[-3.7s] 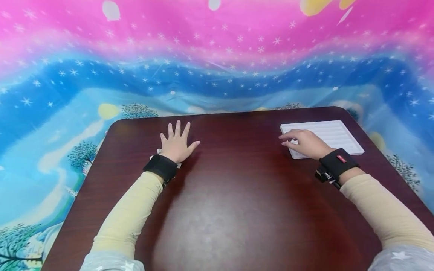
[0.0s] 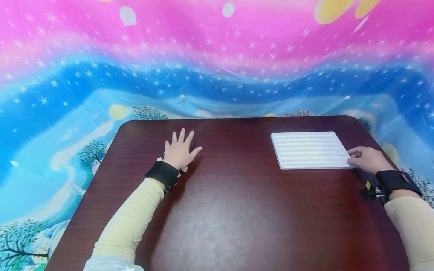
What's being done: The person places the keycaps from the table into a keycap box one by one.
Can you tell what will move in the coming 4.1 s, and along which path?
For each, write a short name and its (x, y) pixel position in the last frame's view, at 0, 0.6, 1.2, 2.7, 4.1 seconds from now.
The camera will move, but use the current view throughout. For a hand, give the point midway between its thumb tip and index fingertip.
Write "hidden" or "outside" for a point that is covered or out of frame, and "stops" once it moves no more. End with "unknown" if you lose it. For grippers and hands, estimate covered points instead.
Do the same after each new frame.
white ridged keycap box: (313, 150) (304, 150) (296, 152) (276, 152) (259, 153)
right hand: (353, 158) (344, 158) (336, 159) (314, 157) (295, 156)

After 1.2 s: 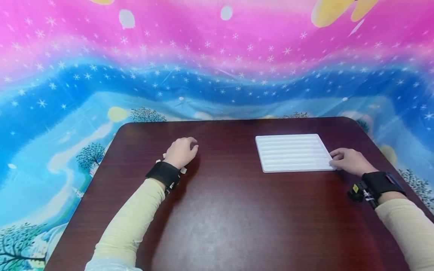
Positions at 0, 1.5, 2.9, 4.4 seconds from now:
white ridged keycap box: (294, 153) (275, 153) (258, 155) (241, 168)
left hand: (199, 144) (241, 150) (227, 151) (208, 167)
right hand: (335, 160) (312, 158) (294, 158) (278, 168)

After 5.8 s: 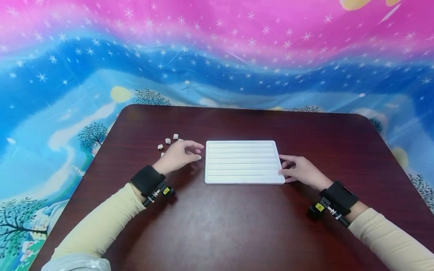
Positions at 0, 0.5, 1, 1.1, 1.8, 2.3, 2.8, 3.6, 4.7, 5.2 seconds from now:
small beige keycap: (164, 166) (164, 166) (164, 166) (164, 165) (165, 164) (172, 160) (194, 152) (237, 147) (257, 150) (266, 151)
left hand: (203, 153) (177, 157) (167, 165) (167, 165) (169, 165) (177, 162) (199, 154) (241, 149) (261, 151) (269, 152)

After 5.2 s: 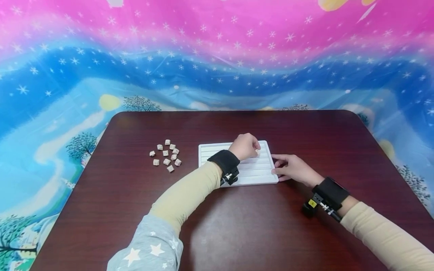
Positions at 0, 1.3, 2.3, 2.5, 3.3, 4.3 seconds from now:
left hand: (261, 152) (268, 154) (268, 152) (268, 149) (238, 146) (176, 166)

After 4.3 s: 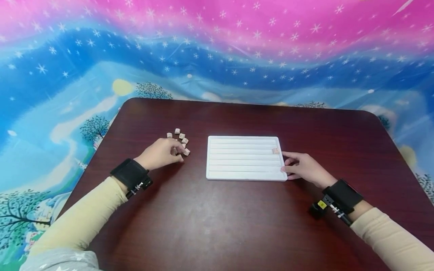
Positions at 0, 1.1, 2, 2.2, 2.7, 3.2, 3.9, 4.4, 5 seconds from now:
small beige keycap: hidden (180, 157) (193, 151) (201, 149) (218, 147) (231, 147) (246, 146) (254, 149) (262, 149)
left hand: (185, 157) (184, 158) (197, 152) (205, 150) (222, 148) (235, 149) (249, 149) (258, 150) (265, 149)

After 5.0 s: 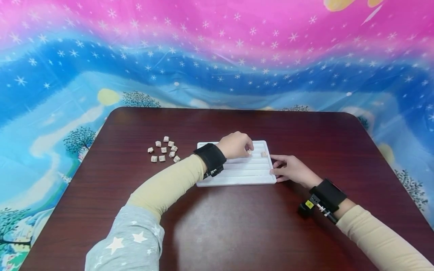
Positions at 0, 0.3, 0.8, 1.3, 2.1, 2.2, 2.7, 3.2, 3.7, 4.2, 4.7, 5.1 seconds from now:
small beige keycap: (250, 152) (252, 153) (256, 153) stops
left hand: (253, 153) (255, 153) (258, 153) (259, 153) (261, 154) (262, 154) (262, 153) (260, 147) (244, 146) (219, 145) (191, 151) (182, 158)

